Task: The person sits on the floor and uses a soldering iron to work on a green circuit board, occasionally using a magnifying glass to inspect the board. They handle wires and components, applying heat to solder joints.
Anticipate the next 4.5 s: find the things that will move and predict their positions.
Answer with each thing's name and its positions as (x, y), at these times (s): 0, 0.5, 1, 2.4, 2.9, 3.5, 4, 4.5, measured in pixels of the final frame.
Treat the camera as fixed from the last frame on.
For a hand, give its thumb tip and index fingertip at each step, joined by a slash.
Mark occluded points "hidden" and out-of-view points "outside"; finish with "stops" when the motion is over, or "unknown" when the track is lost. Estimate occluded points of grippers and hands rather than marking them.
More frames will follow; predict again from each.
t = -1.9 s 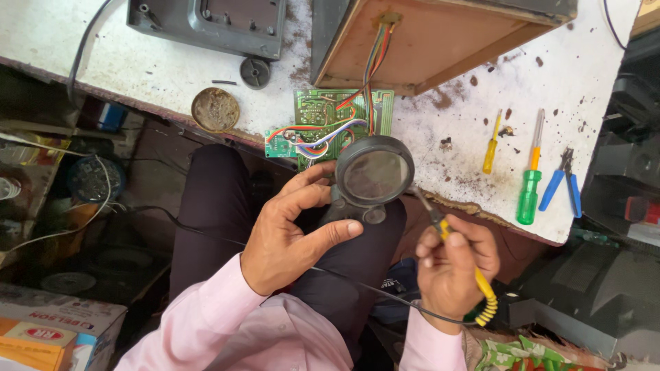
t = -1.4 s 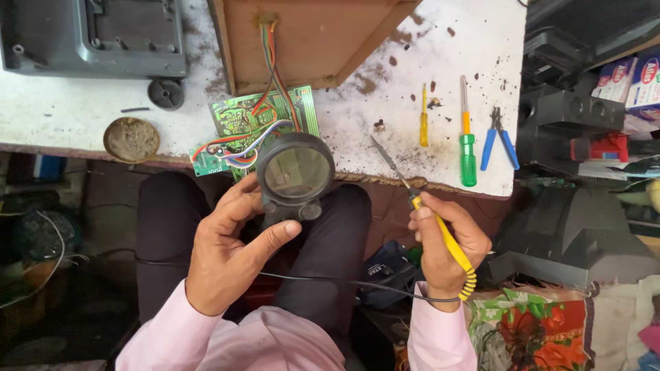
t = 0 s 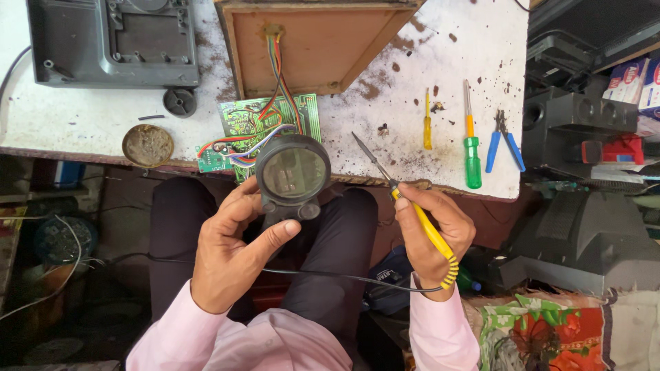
black magnifying glass: (291, 179) (296, 181) (296, 181) (322, 179) stops
yellow soldering iron: (398, 192) (405, 193) (403, 194) (393, 210) (387, 205) stops
left hand: (293, 231)/(288, 199) (298, 233)/(291, 200) (297, 234)/(291, 201) (320, 229)/(308, 202) stops
right hand: (403, 199)/(405, 185) (411, 202)/(414, 187) (410, 201)/(412, 187) (405, 215)/(399, 202) (398, 207)/(392, 197) stops

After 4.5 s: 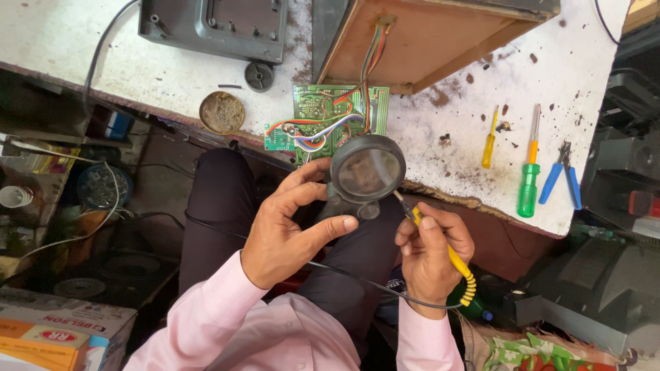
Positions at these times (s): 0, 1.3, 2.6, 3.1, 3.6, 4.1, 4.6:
yellow soldering iron: (418, 215) (410, 215) (408, 218) (398, 220) stops
left hand: (352, 225)/(343, 198) (351, 224)/(343, 196) (351, 225)/(343, 197) (350, 224)/(343, 196) (349, 225)/(343, 195) (345, 212)/(332, 181) (346, 215)/(332, 184)
right hand: (429, 222)/(424, 210) (422, 223)/(418, 209) (419, 226)/(416, 212) (408, 228)/(404, 214) stops

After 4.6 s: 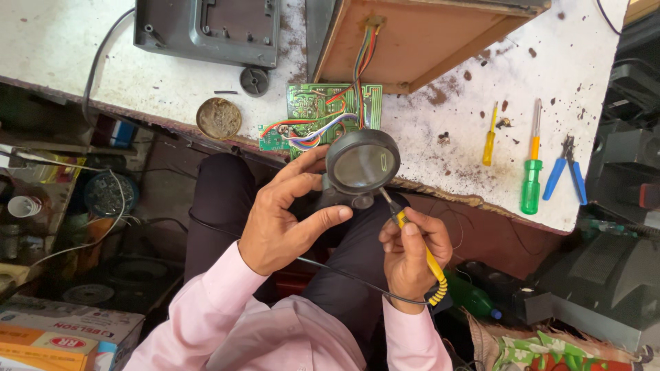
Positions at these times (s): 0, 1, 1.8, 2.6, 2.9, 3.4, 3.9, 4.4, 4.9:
yellow soldering iron: (401, 218) (424, 222) (404, 215) (402, 216) (399, 218) (405, 219) (414, 213) stops
right hand: (411, 228)/(409, 214) (436, 228)/(431, 216) (415, 223)/(411, 209) (413, 227)/(411, 212) (410, 228)/(409, 214) (412, 228)/(414, 216) (425, 219)/(421, 207) stops

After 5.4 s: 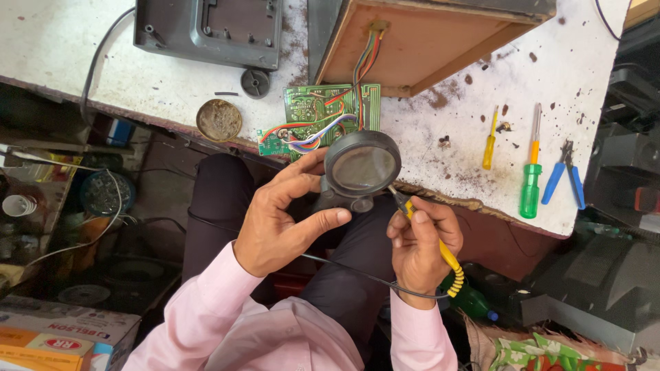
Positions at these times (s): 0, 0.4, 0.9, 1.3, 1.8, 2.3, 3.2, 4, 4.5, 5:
black magnifying glass: (359, 172) (360, 172) (362, 173) (362, 173) (363, 175) (359, 176) (361, 175) (224, 168) hidden hidden
yellow soldering iron: (409, 209) (419, 216) (419, 221) (412, 216) (415, 218) (412, 220) (422, 224) (489, 220) (479, 228) (454, 209)
left hand: (346, 219)/(334, 191) (345, 218)/(336, 190) (346, 219)/(336, 190) (347, 219)/(334, 192) (347, 222)/(335, 193) (345, 223)/(332, 193) (346, 221)/(333, 194) (230, 210)/(216, 210) (313, 119)/(300, 104) (267, 150)/(264, 135)
right hand: (422, 216)/(417, 203) (433, 224)/(428, 210) (431, 228)/(427, 215) (424, 223)/(420, 210) (426, 226)/(424, 213) (423, 230)/(420, 216) (433, 231)/(430, 219) (506, 235)/(497, 227) (497, 221)/(488, 215) (481, 213)/(473, 205)

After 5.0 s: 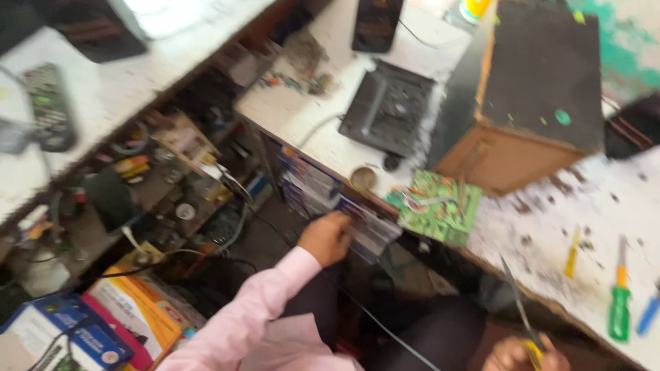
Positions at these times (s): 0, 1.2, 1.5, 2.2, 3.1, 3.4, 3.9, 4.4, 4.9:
yellow soldering iron: (534, 347) outside (505, 365) (475, 266) (468, 236) (475, 244) (493, 270) (471, 257) (517, 293)
left hand: (357, 228)/(358, 215) (414, 212)/(432, 213) (415, 209)/(425, 207) (415, 218)/(417, 211) (413, 223)/(417, 214) (409, 228)/(415, 217) (410, 229)/(412, 221) (405, 229)/(405, 221) (401, 229)/(400, 223)
right hand: (569, 363)/(559, 350) outside/(531, 369) outside/(521, 362) (438, 263)/(456, 259) (423, 229)/(448, 228) (436, 237)/(455, 238) (453, 260)/(473, 260) (426, 248)/(454, 248) (496, 319)/(508, 292)

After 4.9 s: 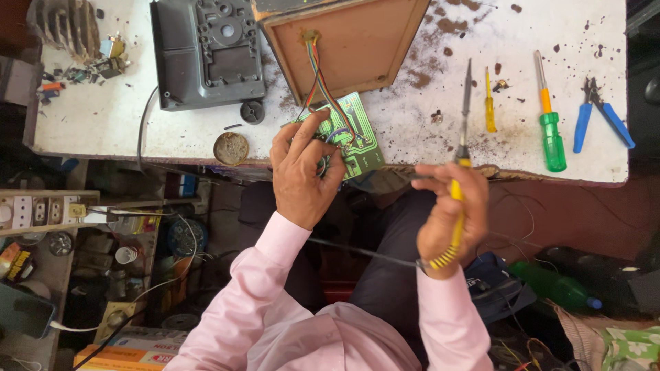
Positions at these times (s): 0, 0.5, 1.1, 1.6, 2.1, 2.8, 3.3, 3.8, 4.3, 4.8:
yellow soldering iron: (462, 163) (459, 194) (444, 205) (429, 212) (409, 210) (412, 209) (428, 210) (413, 180) (421, 179) (404, 133)
right hand: (451, 200)/(454, 165) (468, 220)/(476, 193) (456, 229)/(460, 205) (440, 231)/(442, 211) (424, 222)/(420, 208) (426, 221)/(422, 206) (444, 226)/(444, 207) (420, 200)/(427, 176) (427, 199)/(434, 175) (374, 152)/(389, 141)

